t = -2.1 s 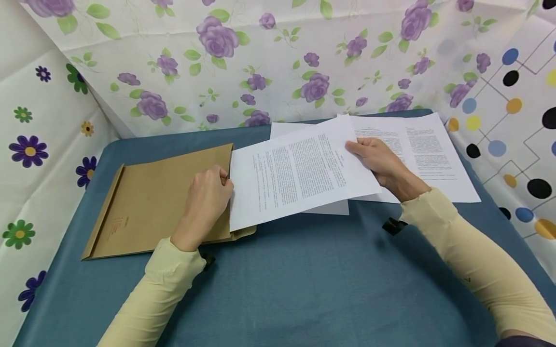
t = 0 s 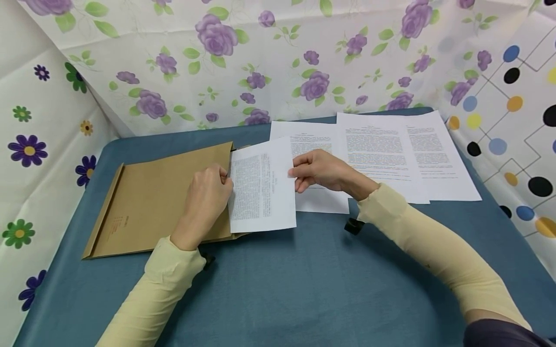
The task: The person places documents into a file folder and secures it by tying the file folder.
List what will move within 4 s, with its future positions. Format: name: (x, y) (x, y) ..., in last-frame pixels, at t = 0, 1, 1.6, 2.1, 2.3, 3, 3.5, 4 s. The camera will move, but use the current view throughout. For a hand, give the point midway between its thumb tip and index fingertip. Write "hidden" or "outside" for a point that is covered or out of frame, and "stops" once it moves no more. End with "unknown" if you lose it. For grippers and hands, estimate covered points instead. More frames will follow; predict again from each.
printed white sheet: (259, 187) (247, 188) (240, 189) (236, 191) (234, 191) stops
right hand: (285, 175) (260, 179) (248, 181) (239, 185) (237, 187) (229, 188) (233, 184) (245, 174)

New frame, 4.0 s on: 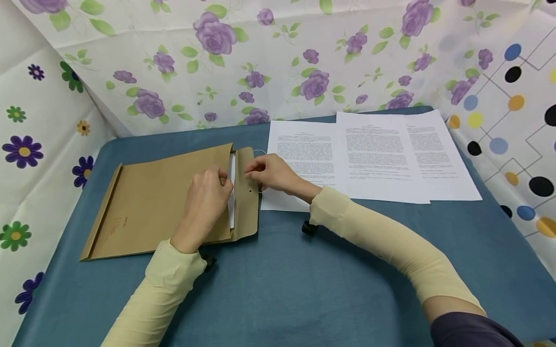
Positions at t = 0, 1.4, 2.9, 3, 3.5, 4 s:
right hand: (244, 175) (290, 145) (295, 132) stops

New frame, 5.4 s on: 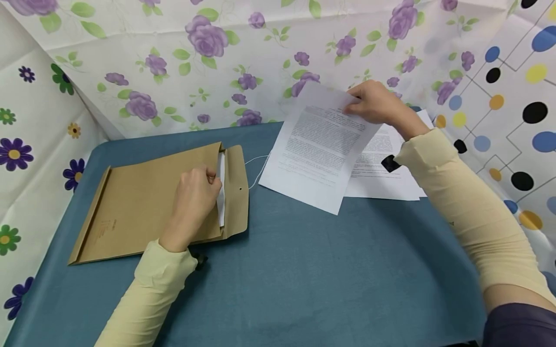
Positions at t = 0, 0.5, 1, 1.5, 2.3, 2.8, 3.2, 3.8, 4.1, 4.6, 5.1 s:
printed white sheet: (320, 147) (335, 117) (342, 99) (334, 102) (299, 154) (290, 161) (286, 163) (285, 162) (278, 171) (267, 179) (258, 182)
right hand: (339, 111) (359, 89) (372, 80) (373, 92) (337, 135) (326, 144) (319, 148) (319, 148) (310, 156) (301, 174) (291, 178)

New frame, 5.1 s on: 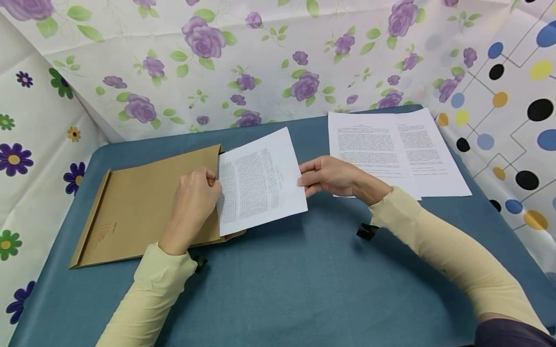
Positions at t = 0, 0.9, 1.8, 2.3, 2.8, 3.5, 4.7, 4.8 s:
printed white sheet: (257, 183) (245, 187) (233, 189) (230, 191) (226, 193) (220, 195) stops
right hand: (290, 179) (269, 182) (244, 191) (237, 194) (229, 197) (218, 201) (228, 194) (230, 193)

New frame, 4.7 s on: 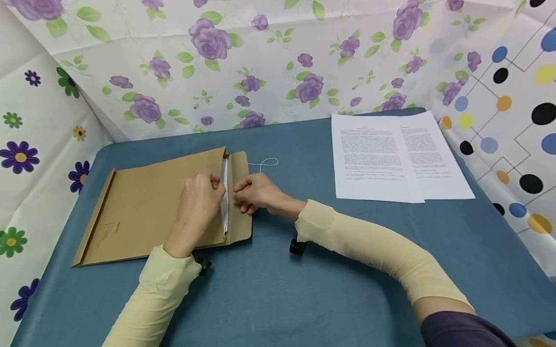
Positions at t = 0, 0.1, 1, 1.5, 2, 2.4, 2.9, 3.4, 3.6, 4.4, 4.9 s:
right hand: (232, 194) (234, 193) (266, 188) (291, 185) (321, 175) (342, 166) (358, 151) (358, 138) (355, 133) (346, 128) (345, 127)

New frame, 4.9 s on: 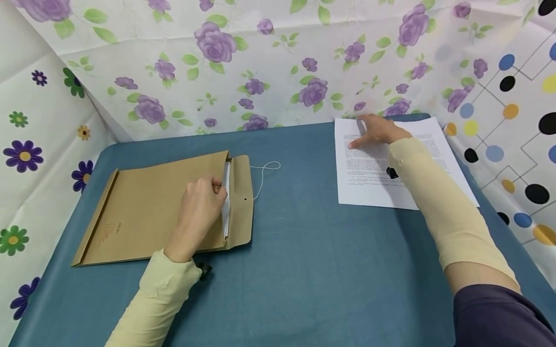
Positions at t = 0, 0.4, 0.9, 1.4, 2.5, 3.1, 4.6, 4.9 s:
printed white sheet: (376, 162) (377, 160) (378, 161) (377, 163) (374, 170) (360, 163) (350, 144) (333, 159)
right hand: (348, 131) (354, 131) (357, 134) (356, 137) (377, 131) (380, 127) (387, 129) (372, 144)

